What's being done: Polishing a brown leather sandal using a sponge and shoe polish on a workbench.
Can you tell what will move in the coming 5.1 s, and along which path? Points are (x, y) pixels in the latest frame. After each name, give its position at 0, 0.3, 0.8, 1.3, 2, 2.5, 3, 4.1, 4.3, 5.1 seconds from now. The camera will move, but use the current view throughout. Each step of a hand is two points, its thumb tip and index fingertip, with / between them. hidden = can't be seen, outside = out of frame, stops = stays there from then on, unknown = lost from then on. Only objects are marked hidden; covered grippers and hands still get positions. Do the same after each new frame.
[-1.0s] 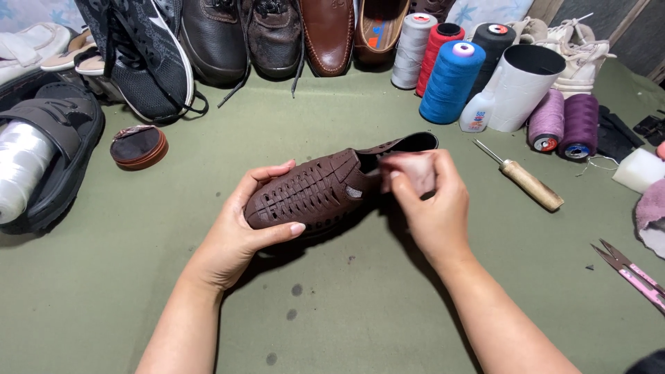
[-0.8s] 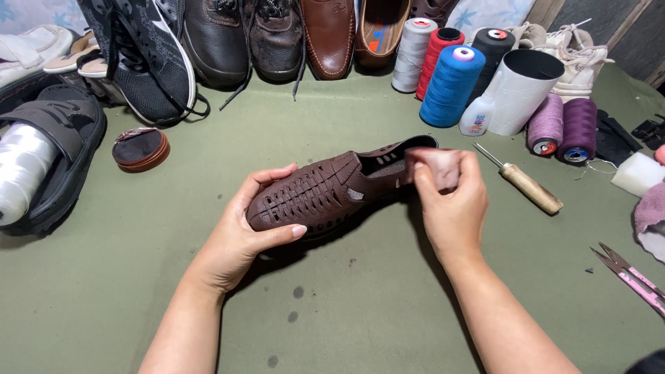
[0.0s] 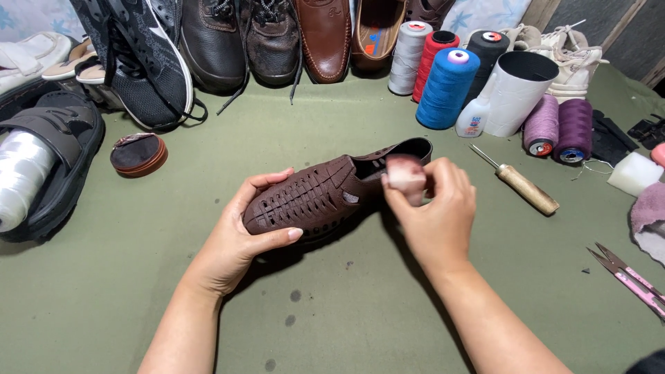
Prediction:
brown perforated leather sandal: (328, 194) (328, 193) (329, 192) (328, 193) (329, 194) (329, 193) (330, 192) (324, 180) stops
polish-stained white sponge: (405, 177) (388, 182) (387, 174) (420, 173) (446, 156) (392, 183) (400, 172) (357, 196) (396, 174) (404, 172)
left hand: (305, 239)/(287, 176) (304, 238)/(286, 176) (307, 238)/(288, 175) (307, 238)/(289, 176) (309, 239)/(290, 177) (308, 239)/(289, 176) (307, 243)/(288, 175) (275, 191)/(276, 173) (275, 190)/(276, 173) (235, 176)/(278, 171)
right hand: (386, 184)/(422, 182) (371, 190)/(397, 191) (380, 175)/(394, 153) (408, 182)/(416, 156) (430, 168)/(462, 153) (376, 190)/(403, 175) (386, 177)/(412, 161) (343, 210)/(365, 164) (375, 185)/(399, 154) (385, 179)/(413, 150)

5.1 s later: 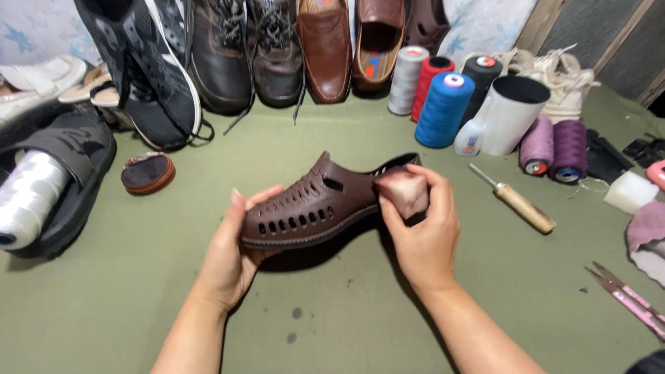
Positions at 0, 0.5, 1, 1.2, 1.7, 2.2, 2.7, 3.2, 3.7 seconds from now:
brown perforated leather sandal: (328, 202) (326, 192) (333, 199) (329, 174) (321, 183) (313, 184) (323, 186) (332, 189) (332, 190)
polish-stained white sponge: (402, 192) (386, 195) (378, 195) (375, 180) (363, 208) (324, 242) (350, 226) (341, 231) (323, 255)
left hand: (241, 195)/(281, 191) (275, 223)/(254, 184) (294, 213)/(306, 205) (301, 218)/(312, 202) (312, 226)/(311, 193) (300, 223)/(296, 193) (291, 213)/(283, 174) (295, 213)/(293, 176) (290, 213)/(294, 176)
right hand: (384, 199)/(410, 171) (369, 203)/(395, 175) (358, 198)/(372, 178) (359, 190)/(379, 177) (346, 220)/(364, 200) (319, 253)/(326, 216) (328, 240)/(347, 214) (328, 239)/(335, 207) (324, 254)/(318, 226)

